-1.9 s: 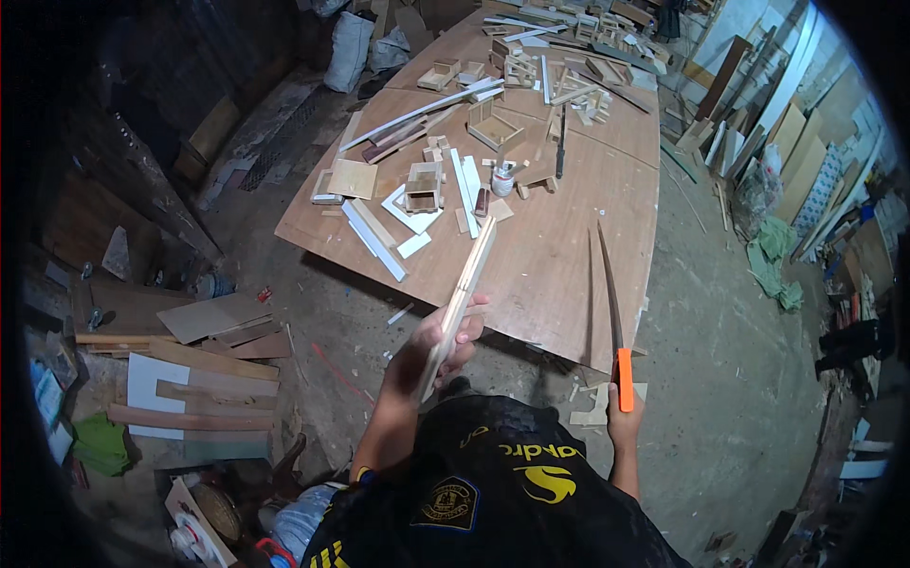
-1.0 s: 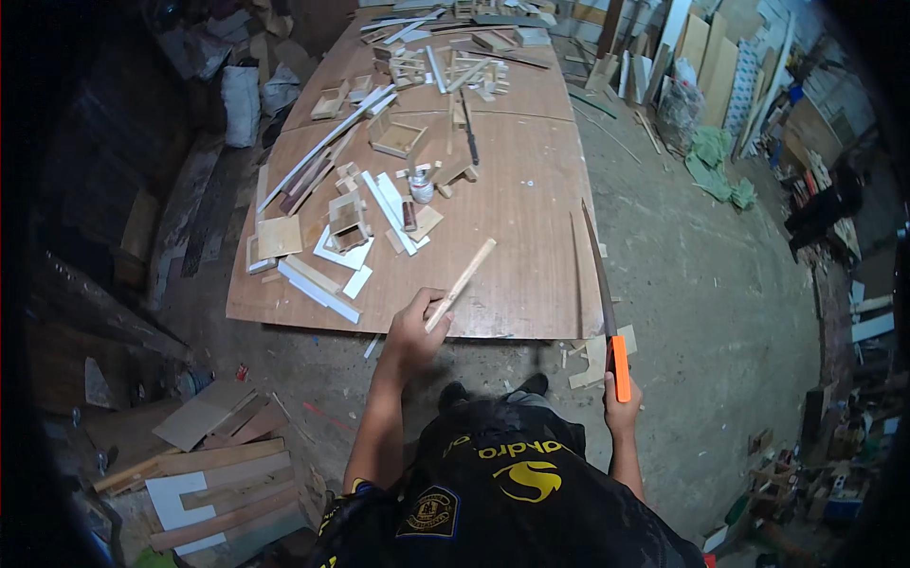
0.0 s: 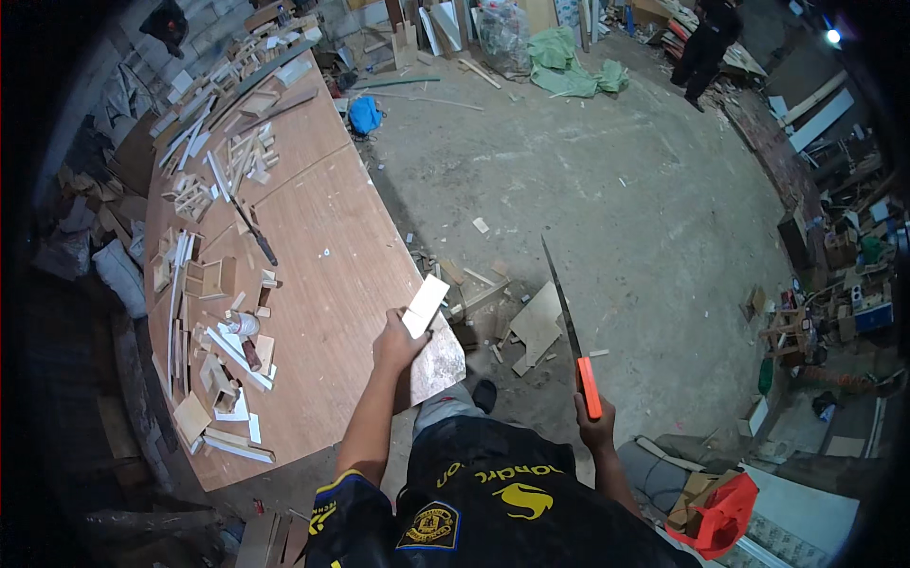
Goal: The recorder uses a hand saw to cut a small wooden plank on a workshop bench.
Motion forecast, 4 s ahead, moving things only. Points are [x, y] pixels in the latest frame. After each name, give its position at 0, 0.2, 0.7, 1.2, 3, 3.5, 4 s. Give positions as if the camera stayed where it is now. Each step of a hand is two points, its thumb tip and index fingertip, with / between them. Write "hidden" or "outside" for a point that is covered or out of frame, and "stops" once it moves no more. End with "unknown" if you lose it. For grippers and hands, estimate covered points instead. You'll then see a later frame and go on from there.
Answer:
hand saw with orange handle: [573, 338] [573, 335] [523, 292] [468, 293] [418, 258] [421, 248] [412, 236]
small pale wooden plank: [419, 312] [414, 294] [424, 280] [430, 281] [426, 283] [434, 282] [435, 284]
left hand: [425, 329]/[404, 316] [416, 311]/[400, 293] [429, 292]/[413, 267] [434, 295]/[420, 273] [417, 272]/[409, 264] [417, 268]/[398, 252] [409, 270]/[398, 254]
right hand: [576, 398]/[580, 405] [579, 395]/[582, 407] [548, 357]/[555, 366] [494, 347]/[504, 347] [418, 293]/[439, 293] [432, 280]/[443, 271] [420, 263]/[429, 255]

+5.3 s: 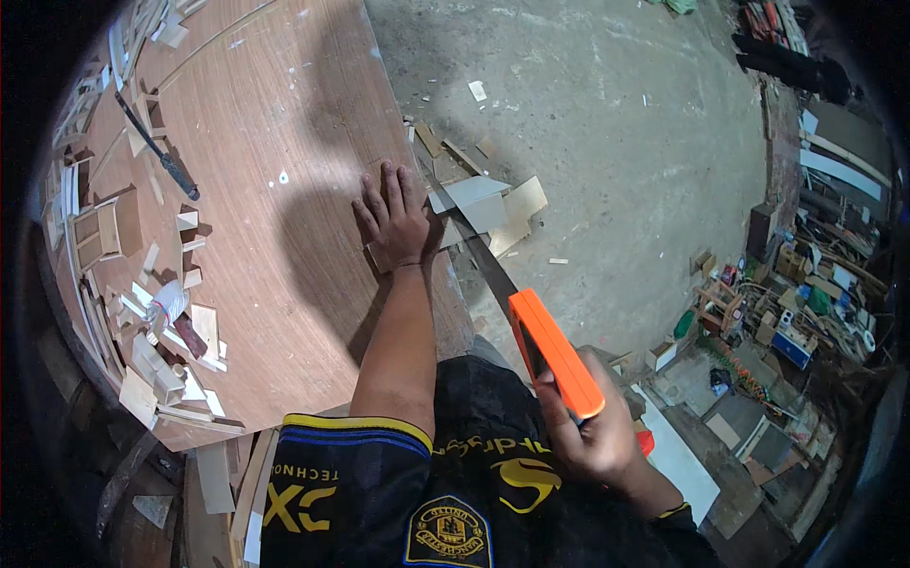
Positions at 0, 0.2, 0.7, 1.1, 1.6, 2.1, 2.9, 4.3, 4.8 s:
hand saw with orange handle: [509, 294] [486, 257] [482, 238] [490, 248] [517, 326] [503, 288] [491, 263] [475, 247] [497, 287]
left hand: [417, 190]/[405, 166] [418, 192]/[411, 166] [416, 195]/[411, 169] [424, 197]/[414, 170] [419, 193]/[409, 167] [425, 202]/[414, 165] [426, 205]/[417, 165] [436, 198]/[418, 167] [423, 198]/[409, 170]
right hand: [541, 386]/[549, 366] [501, 322]/[511, 310] [500, 306]/[508, 300] [505, 324]/[516, 315] [545, 431]/[560, 414] [528, 375]/[537, 364] [513, 331]/[521, 308] [476, 294]/[487, 271] [510, 354]/[518, 328]

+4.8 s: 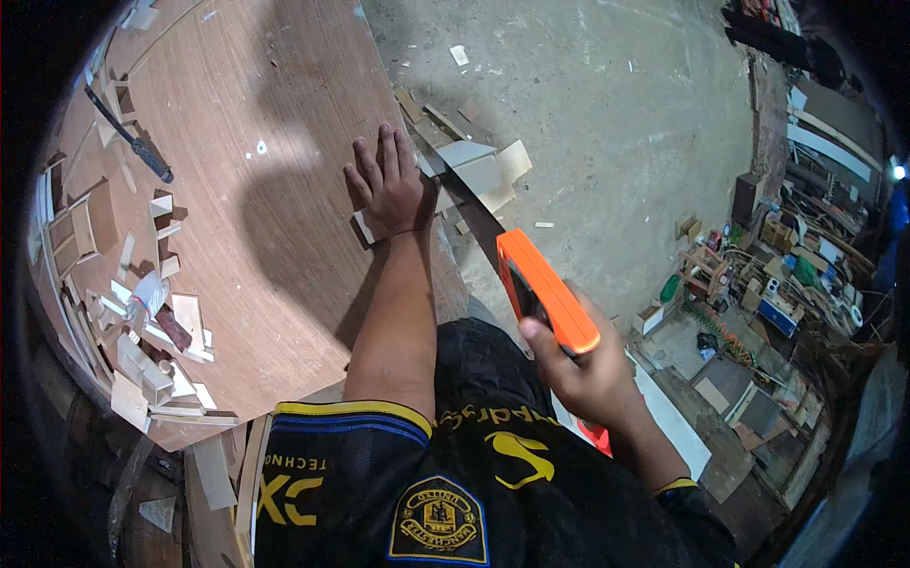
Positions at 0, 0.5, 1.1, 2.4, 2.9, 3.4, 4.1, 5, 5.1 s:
hand saw with orange handle: [503, 247] [485, 210] [471, 189] [509, 273] [503, 273] [503, 270] [499, 267] [500, 279] [496, 284]
small pale wooden plank: [438, 199] [448, 195] [448, 205] [444, 200] [443, 199] [442, 200] [443, 201] [374, 218] [367, 218]
left hand: [414, 160]/[399, 130] [420, 156]/[407, 125] [430, 165]/[418, 134] [411, 157]/[405, 125] [413, 160]/[404, 125] [410, 161]/[403, 127] [414, 165]/[406, 127] [410, 156]/[404, 121] [407, 154]/[402, 120]
right hand: [520, 319]/[527, 290] [495, 276]/[503, 258] [478, 241]/[485, 233] [523, 364]/[537, 360] [517, 373]/[528, 358] [516, 373]/[522, 339] [503, 369]/[513, 334] [498, 372]/[508, 342] [499, 372]/[505, 340]

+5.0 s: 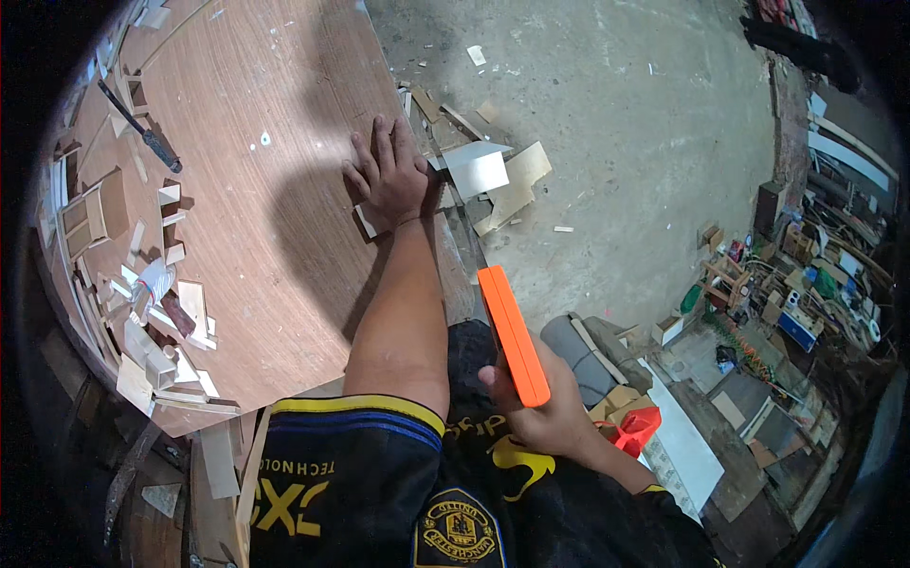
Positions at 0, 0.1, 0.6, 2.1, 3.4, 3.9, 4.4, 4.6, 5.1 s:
hand saw with orange handle: [486, 277] [484, 282] [491, 294] [640, 333] [708, 411] [741, 471] [735, 463] [736, 459] [701, 400]
small pale wooden plank: [370, 219] [363, 219] [363, 207] [477, 239] [375, 251] [390, 258] [387, 256] [390, 254] [397, 259]
left hand: [405, 155]/[397, 120] [402, 153]/[395, 119] [392, 147]/[385, 115] [464, 263]/[458, 269] [379, 278]/[369, 275] [391, 277]/[377, 270] [390, 274]/[375, 269] [393, 273]/[378, 268] [398, 284]/[381, 277]
right hand: [483, 378]/[496, 345] [487, 378]/[495, 343] [491, 358]/[497, 360] [607, 374]/[604, 367] [677, 439]/[664, 440] [697, 488]/[685, 489] [707, 475]/[694, 479] [710, 470]/[696, 475] [685, 426]/[672, 432]

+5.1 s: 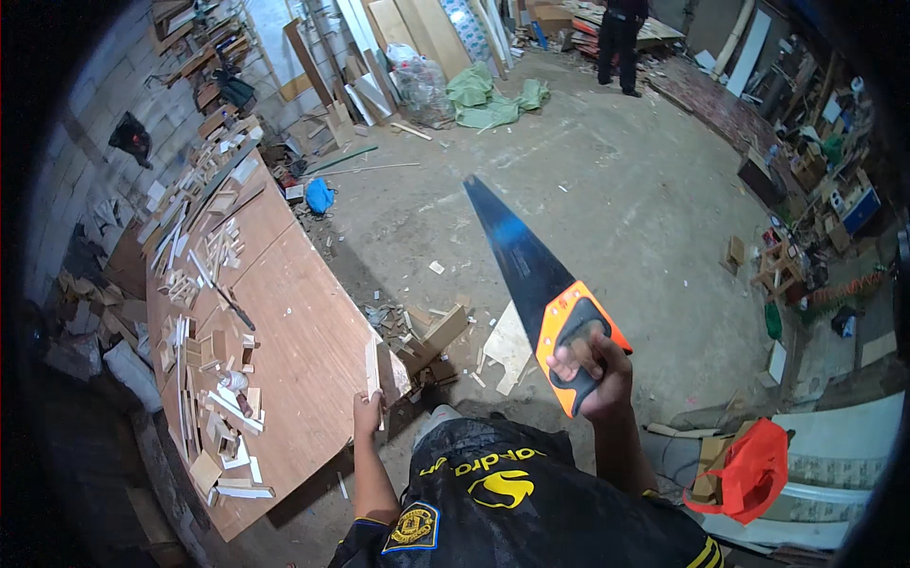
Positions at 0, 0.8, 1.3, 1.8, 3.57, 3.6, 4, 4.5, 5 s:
hand saw with orange handle: [540, 284] [555, 353] [534, 360] [506, 358] [492, 206] [489, 206] [486, 209] [470, 230] [503, 232]
small pale wooden plank: [374, 376] [382, 365] [378, 379] [371, 354] [372, 324] [379, 328] [434, 343] [460, 368] [443, 355]
left hand: [378, 392]/[371, 394] [393, 389]/[368, 365] [387, 403]/[360, 379] [379, 380]/[360, 356] [340, 334]/[364, 299] [344, 338]/[372, 301] [398, 357]/[432, 319] [427, 383]/[461, 343] [402, 384]/[426, 333]
right hand: [600, 333]/[600, 356] [580, 355]/[584, 373] [557, 360]/[561, 372] [523, 356]/[528, 371] [450, 344]/[455, 331] [447, 344]/[453, 329] [471, 337]/[482, 324] [495, 351]/[504, 334] [518, 325]/[515, 313]

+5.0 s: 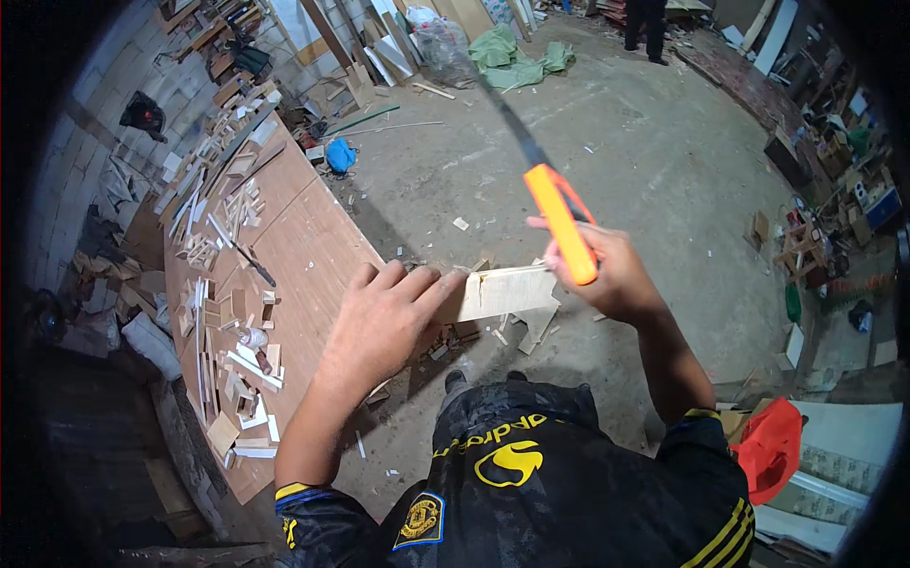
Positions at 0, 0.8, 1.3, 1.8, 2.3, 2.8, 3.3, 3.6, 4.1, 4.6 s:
hand saw with orange handle: [540, 170] [586, 284] [571, 306] [518, 254] [408, 229] [384, 241] [380, 246] [376, 249] [366, 240] [358, 226]
small pale wooden plank: [476, 295] [412, 305] [395, 318] [395, 281] [399, 269] [400, 270] [398, 270] [399, 270] [398, 266] [407, 270]
left hand: [431, 327]/[459, 272] [407, 341]/[392, 296] [396, 344]/[383, 315] [397, 297]/[386, 274] [401, 286]/[389, 261] [403, 281]/[391, 264] [403, 279]/[391, 265] [403, 280]/[391, 267] [397, 273]/[389, 265] [388, 265]/[388, 262]
right hand: [555, 267]/[552, 254] [600, 311]/[594, 311] [580, 324]/[576, 324] [528, 286]/[529, 284] [422, 257]/[425, 252] [392, 263]/[400, 261] [387, 269]/[394, 264] [380, 274]/[388, 269] [366, 264]/[374, 262] [360, 238]/[365, 242]

